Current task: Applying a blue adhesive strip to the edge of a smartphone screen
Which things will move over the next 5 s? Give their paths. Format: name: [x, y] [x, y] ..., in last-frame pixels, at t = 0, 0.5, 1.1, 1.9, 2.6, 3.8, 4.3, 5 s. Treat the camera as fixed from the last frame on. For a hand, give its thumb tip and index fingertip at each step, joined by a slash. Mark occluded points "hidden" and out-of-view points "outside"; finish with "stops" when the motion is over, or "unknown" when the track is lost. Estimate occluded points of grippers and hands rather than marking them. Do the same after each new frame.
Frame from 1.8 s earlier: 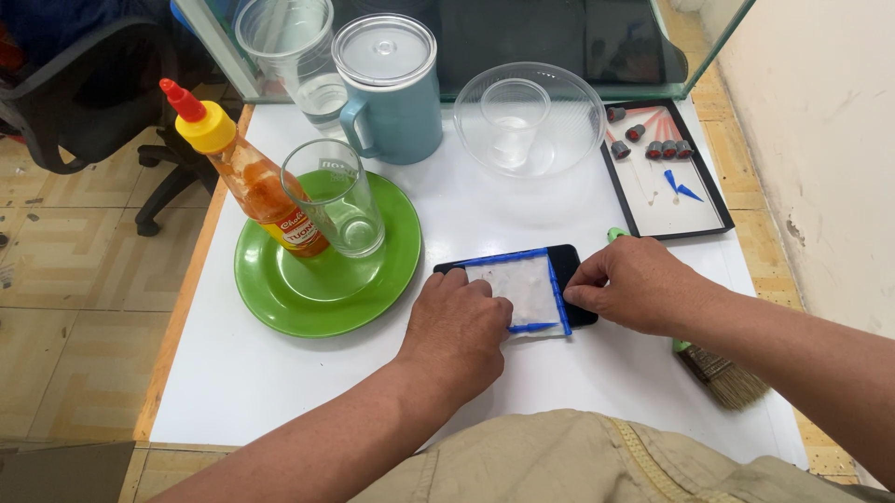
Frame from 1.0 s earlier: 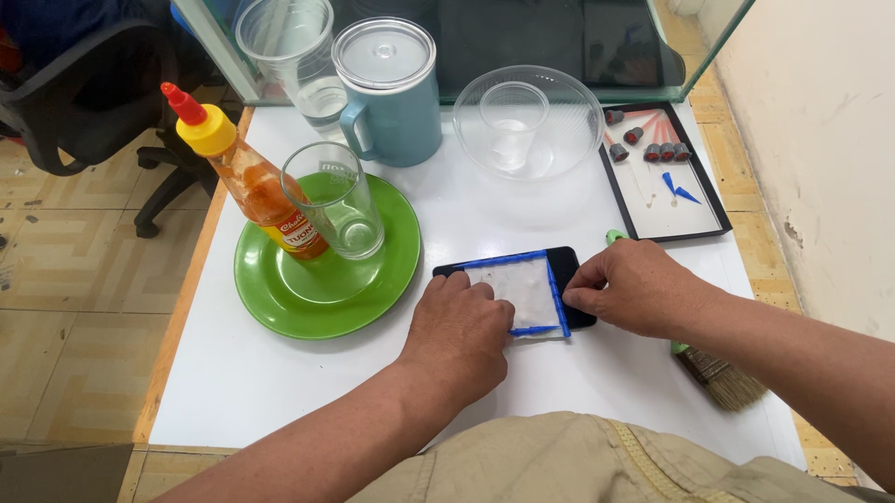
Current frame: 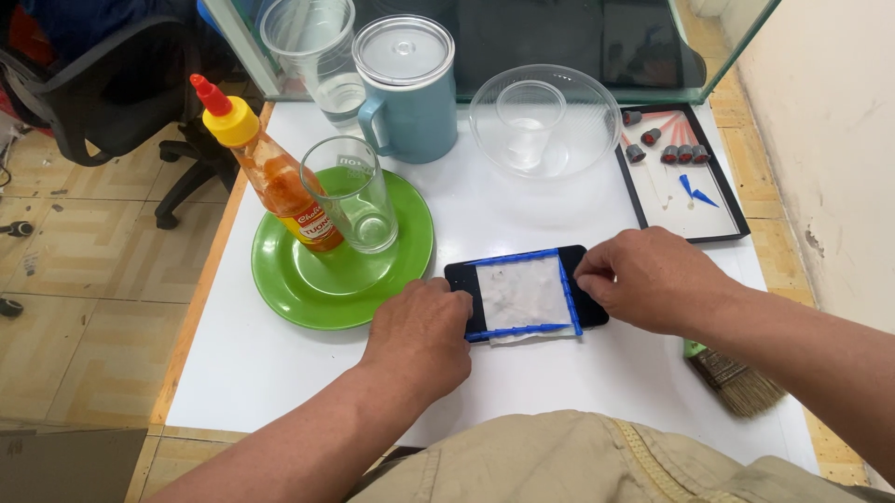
left hand: [455, 345]/[458, 315] [471, 344]/[476, 320] [472, 340]/[475, 318] [461, 344]/[461, 322] [460, 344]/[462, 331] [432, 339]/[432, 333] [429, 341]/[432, 344] [466, 320]/[499, 300]
right hand: [591, 280]/[583, 277] [515, 334]/[509, 321] [515, 328]/[505, 326] [516, 329]/[507, 328] [517, 330]/[507, 327] [508, 337]/[496, 322] [655, 257]/[604, 266] [602, 265]/[579, 264]

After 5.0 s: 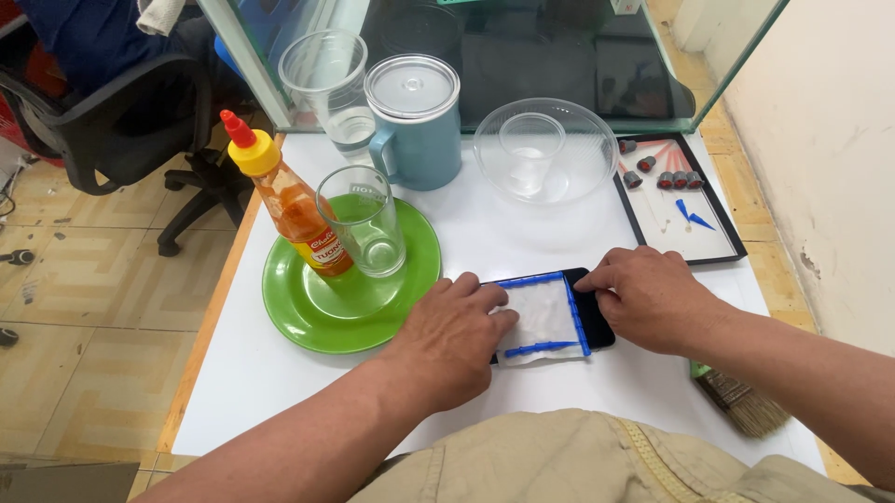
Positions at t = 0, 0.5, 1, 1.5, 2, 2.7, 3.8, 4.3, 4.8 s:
left hand: [475, 343]/[507, 324] [484, 340]/[503, 332] [480, 339]/[510, 330] [515, 348]/[525, 338] [543, 361]/[534, 350] [522, 360]/[534, 356] [524, 358]/[535, 357] [523, 354]/[534, 355] [552, 312]/[571, 303]
right hand: [605, 289]/[582, 287] [611, 289]/[584, 284] [614, 300]/[585, 297] [611, 303]/[582, 301] [614, 305]/[576, 305] [592, 318]/[581, 307] [583, 355]/[616, 375] [596, 346]/[620, 369] [592, 345]/[612, 365]

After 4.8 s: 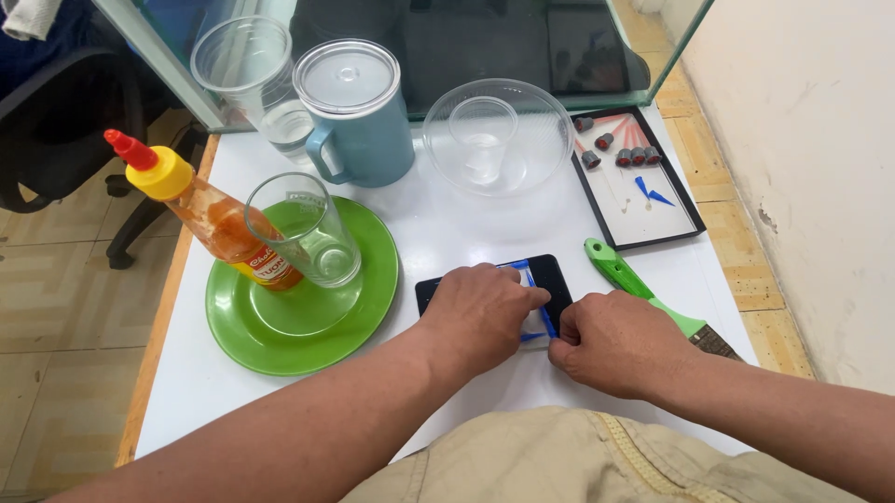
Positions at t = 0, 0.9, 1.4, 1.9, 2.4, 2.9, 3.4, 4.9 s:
blue cone-shaped plastic tip: [551, 330] [553, 331] [554, 333] [577, 353] [579, 369] stops
blue strip of stacked tips: [538, 296] [547, 317] [549, 320] [550, 324] [538, 304] stops
left hand: [512, 313]/[532, 301] [526, 310]/[547, 307] [537, 315]/[559, 320] [532, 313]/[555, 314] [513, 287]/[517, 279] [518, 284]/[519, 279] [499, 275]/[504, 268] [442, 283]/[434, 283]
right hand: [555, 344]/[576, 362] [557, 346]/[575, 365] [562, 347]/[578, 364] [592, 363]/[614, 384] [566, 304]/[553, 300] [558, 304]/[542, 292] [561, 284]/[549, 273] [559, 273]/[539, 256]

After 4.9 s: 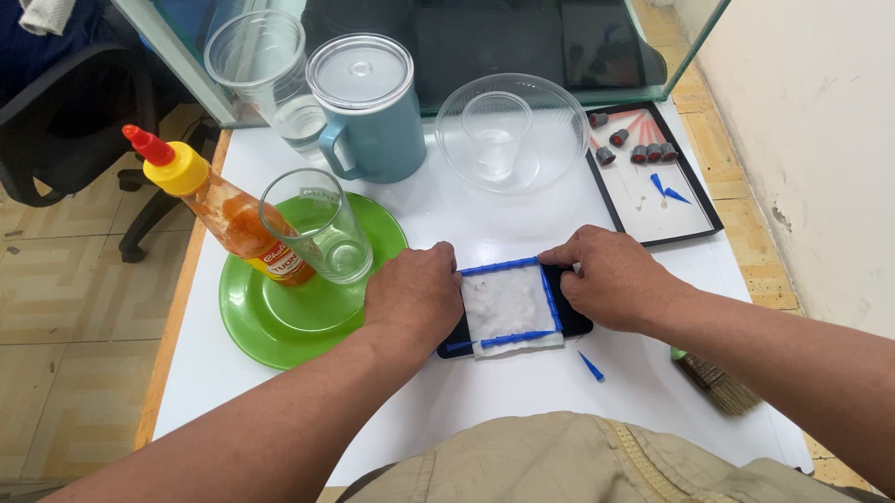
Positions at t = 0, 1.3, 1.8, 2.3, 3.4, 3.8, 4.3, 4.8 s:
blue cone-shaped plastic tip: [457, 345] [457, 345] [460, 345] [462, 345] [480, 313] [514, 291] [563, 289] [530, 312]
blue cone-shaped plastic tip: hidden hidden hidden hidden hidden [421, 376] [429, 369] [506, 340]
left hand: [454, 280]/[445, 280] [450, 275]/[458, 277] [482, 312]/[485, 307] [434, 348]/[447, 335] [457, 311]/[466, 309] [409, 318]/[422, 304] [413, 381]/[407, 374] [487, 349]/[495, 337]
right hand: [573, 271]/[552, 254] [577, 269]/[553, 248] [595, 279]/[571, 282] [596, 314]/[567, 311] [538, 323]/[519, 301] [523, 303]/[501, 286] [570, 312]/[547, 297] [549, 321]/[520, 313]

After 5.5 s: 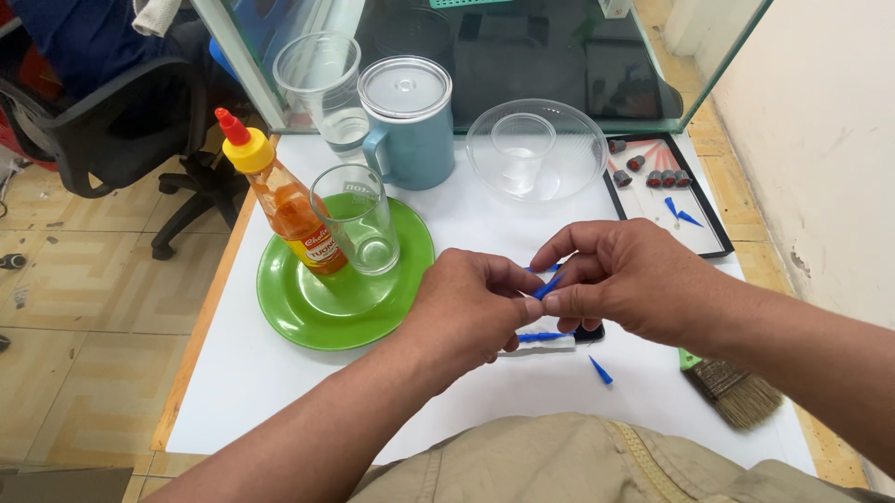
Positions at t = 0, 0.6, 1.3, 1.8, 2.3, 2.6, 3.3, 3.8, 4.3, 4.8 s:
blue cone-shaped plastic tip: [548, 286] [516, 295] [523, 289] [501, 295] [495, 305] stops
blue cone-shaped plastic tip: [538, 295] [506, 307] [514, 302] [497, 304] [497, 322] stops
blue cone-shaped plastic tip: [601, 370] [612, 375] [544, 274] [505, 286] [491, 282] [493, 281] [489, 291] stops
left hand: [535, 310]/[538, 293] [507, 321]/[508, 318] [515, 313]/[511, 312] [501, 317]/[495, 306] [506, 301]/[485, 315] [492, 304]/[474, 311] [485, 314]/[463, 307] stops
right hand: [547, 308]/[530, 280] [631, 382]/[635, 395] [547, 262]/[550, 275] [502, 280]/[512, 295] [496, 299]/[503, 303] [495, 298]/[506, 304] [589, 281]/[578, 281] [591, 291]/[580, 287] stops

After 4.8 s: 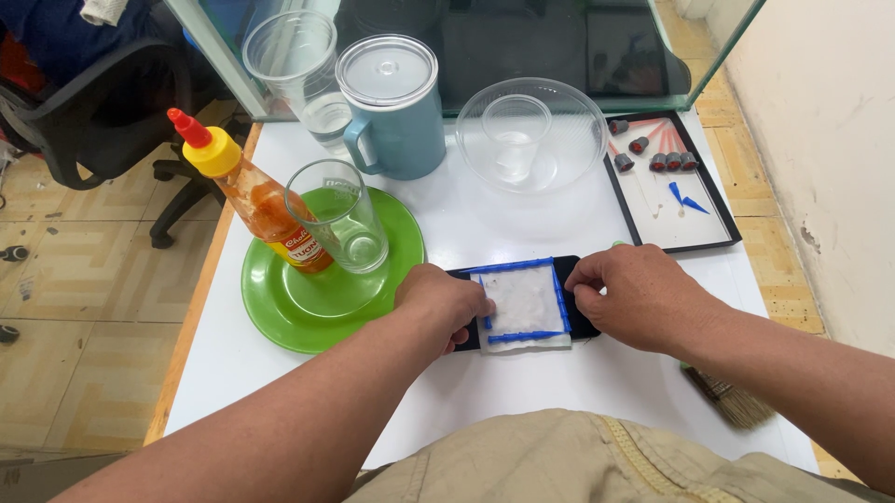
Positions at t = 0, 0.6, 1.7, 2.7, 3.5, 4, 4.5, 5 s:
blue cone-shaped plastic tip: [674, 191] [674, 191] [676, 170] [431, 244] [410, 233] [436, 238] [501, 254] [506, 281]
blue cone-shaped plastic tip: [694, 205] [694, 205] [694, 205] [700, 219] [692, 225] [688, 227] [567, 236] [518, 280]
left hand: [480, 314]/[451, 303] [478, 310]/[456, 309] [440, 298]/[442, 279] [419, 259]/[434, 235] [403, 245]/[422, 248] [431, 259]/[446, 261] [490, 262]/[503, 260] [509, 279]/[514, 281]
right hand: [586, 289]/[574, 290] [588, 289]/[574, 291] [676, 171]/[691, 185] [707, 226]/[686, 216] unknown

